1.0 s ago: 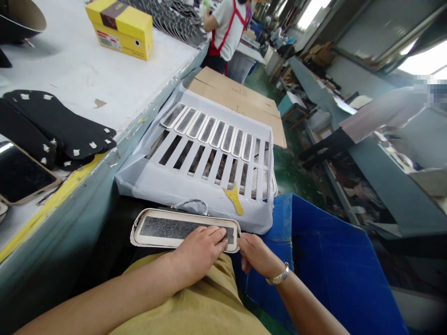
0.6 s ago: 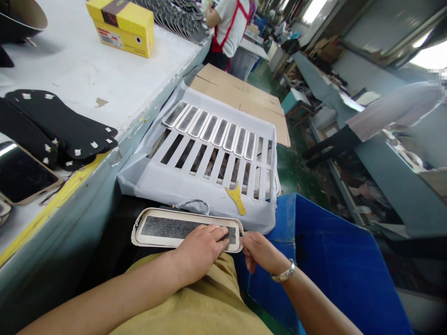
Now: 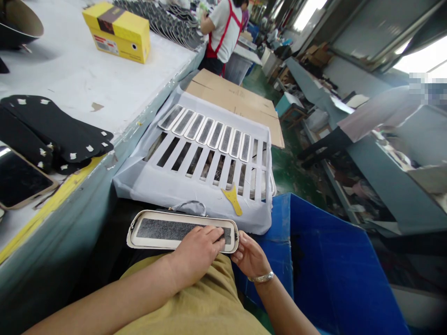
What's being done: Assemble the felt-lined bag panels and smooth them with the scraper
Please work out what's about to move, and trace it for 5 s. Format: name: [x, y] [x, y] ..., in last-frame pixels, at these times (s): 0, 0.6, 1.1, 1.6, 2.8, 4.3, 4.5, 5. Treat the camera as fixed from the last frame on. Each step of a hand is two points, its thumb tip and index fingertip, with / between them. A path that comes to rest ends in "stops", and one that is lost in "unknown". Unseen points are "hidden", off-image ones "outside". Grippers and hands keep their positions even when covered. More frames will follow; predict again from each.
black bag with felt-lined cream panel: [183, 232] [181, 232] [190, 235] [192, 237] [196, 235] stops
left hand: [218, 250]/[225, 245] [219, 250]/[226, 243] [225, 274]/[230, 240] [129, 219]/[126, 224] [138, 232]/[132, 240] [135, 213]/[134, 231] [131, 211]/[134, 229] [134, 218]/[129, 230]
right hand: [242, 237]/[243, 243] [235, 232]/[239, 238] [229, 234]/[238, 237] stops

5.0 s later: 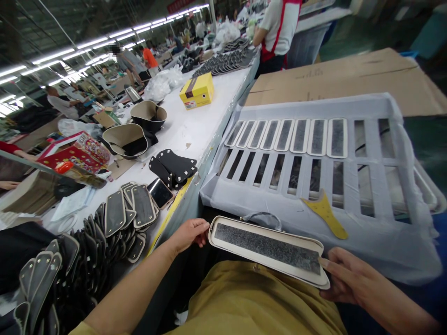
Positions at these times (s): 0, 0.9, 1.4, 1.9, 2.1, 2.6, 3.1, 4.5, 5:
black bag with felt-lined cream panel: [266, 249] [254, 247] [256, 250] [258, 254] [258, 251] [256, 250] [255, 255] [258, 260] [256, 259]
left hand: [210, 223]/[208, 232] [215, 227]/[211, 233] [218, 228]/[211, 233] [216, 232]/[209, 229] [218, 231]/[210, 228] [216, 232]/[208, 233] [219, 228]/[225, 221] [216, 228]/[223, 230] [219, 228]/[224, 232]
right hand: [315, 257]/[333, 271] [317, 258]/[333, 271] [313, 260]/[332, 269] [310, 263]/[331, 274] [309, 261]/[330, 268] [314, 265]/[331, 269] [319, 253]/[313, 245] [315, 257]/[318, 266] [322, 258]/[322, 267]

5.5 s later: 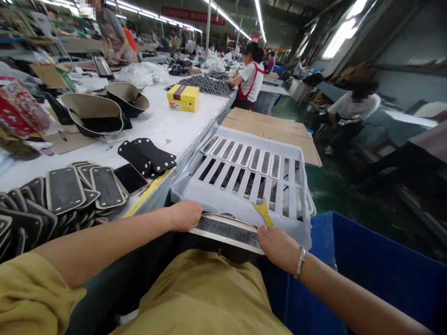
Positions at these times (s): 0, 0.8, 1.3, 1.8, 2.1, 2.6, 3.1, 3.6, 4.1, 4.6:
left hand: [197, 221]/[198, 220] [223, 210]/[219, 214] [239, 216]/[239, 221] [221, 211]/[225, 213] [215, 209]/[219, 211] [206, 207]/[210, 210] [205, 208]/[210, 209] [217, 214]/[216, 214] [207, 212]/[209, 210] [241, 238]/[246, 227]
right hand: [266, 238]/[260, 235] [254, 221]/[247, 226] [250, 218]/[240, 223] [239, 215]/[229, 217] [228, 211]/[219, 213] [206, 209]/[200, 213] [234, 214]/[225, 213] [239, 216]/[231, 215] [250, 221]/[242, 217] [253, 225]/[250, 226]

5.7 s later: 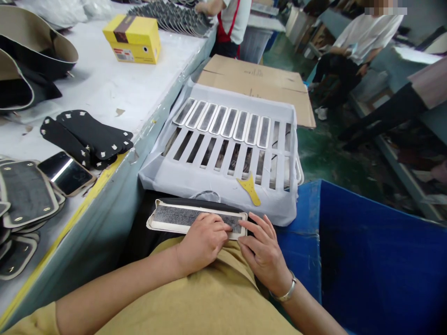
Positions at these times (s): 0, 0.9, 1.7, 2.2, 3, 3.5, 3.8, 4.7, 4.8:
black bag with felt-lined cream panel: [197, 221] [198, 224] [195, 227] [196, 222] [195, 220] [191, 221] [189, 220] [181, 220] [180, 219]
left hand: [227, 238]/[227, 245] [229, 237]/[230, 237] [201, 241]/[199, 239] [207, 233]/[203, 236] [187, 230]/[183, 231] [169, 228]/[163, 226] [158, 225]/[157, 227] [143, 223]/[142, 225] [143, 221]/[141, 224]
right hand: [244, 241]/[239, 245] [244, 241]/[246, 224] [234, 264]/[225, 245] [225, 254]/[220, 239] [209, 249]/[201, 233] [199, 246]/[191, 231] [190, 244]/[182, 229] [164, 235]/[156, 220] [161, 235]/[154, 220]

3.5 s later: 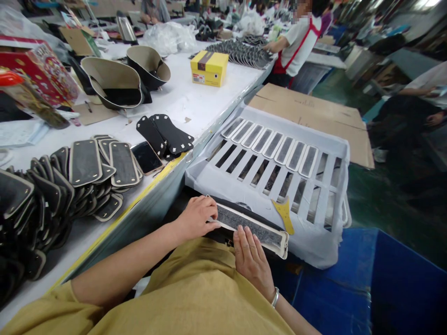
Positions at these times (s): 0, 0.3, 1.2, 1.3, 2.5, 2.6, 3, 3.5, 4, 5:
black bag with felt-lined cream panel: [239, 225] [237, 223] [233, 220] [232, 219] [243, 229] [243, 228] [241, 223] [237, 224] [241, 220] [242, 225]
left hand: [220, 224]/[215, 221] [211, 218]/[209, 220] [200, 213]/[198, 214] [200, 211]/[197, 213] [212, 229]/[231, 205] [213, 228]/[231, 205] [214, 225]/[230, 203] [203, 229]/[213, 191] [206, 214]/[210, 199] [200, 212]/[209, 217]
right hand: [241, 250]/[235, 234] [233, 246]/[228, 230] [213, 230]/[208, 214] [211, 229]/[206, 214] [276, 260]/[282, 233] [273, 259]/[279, 229] [263, 248]/[265, 220] [227, 239]/[236, 206] [210, 220]/[219, 199] [205, 227]/[217, 203]

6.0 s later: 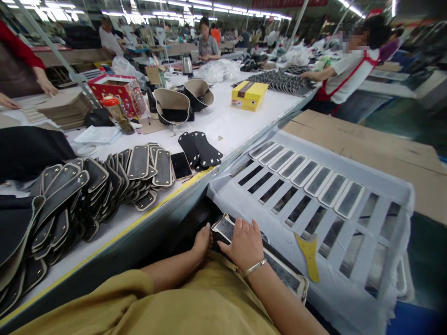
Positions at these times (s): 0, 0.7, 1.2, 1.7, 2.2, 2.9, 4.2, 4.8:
yellow scraper: [309, 254] [309, 254] [309, 254] [309, 254] [315, 253] [321, 309] [318, 303] [318, 297]
left hand: [212, 220]/[216, 233] [221, 244]/[237, 223] [268, 300]/[286, 258] [281, 314]/[326, 308] [295, 316]/[317, 304] [289, 314]/[307, 293] [306, 284]/[321, 292] [309, 248]/[305, 289]
right hand: [221, 241]/[236, 221] [226, 253]/[242, 223] [318, 262]/[310, 256] [304, 259]/[317, 259] [312, 253]/[313, 255] [331, 300]/[329, 320] [326, 294]/[324, 306] [322, 286]/[322, 296]

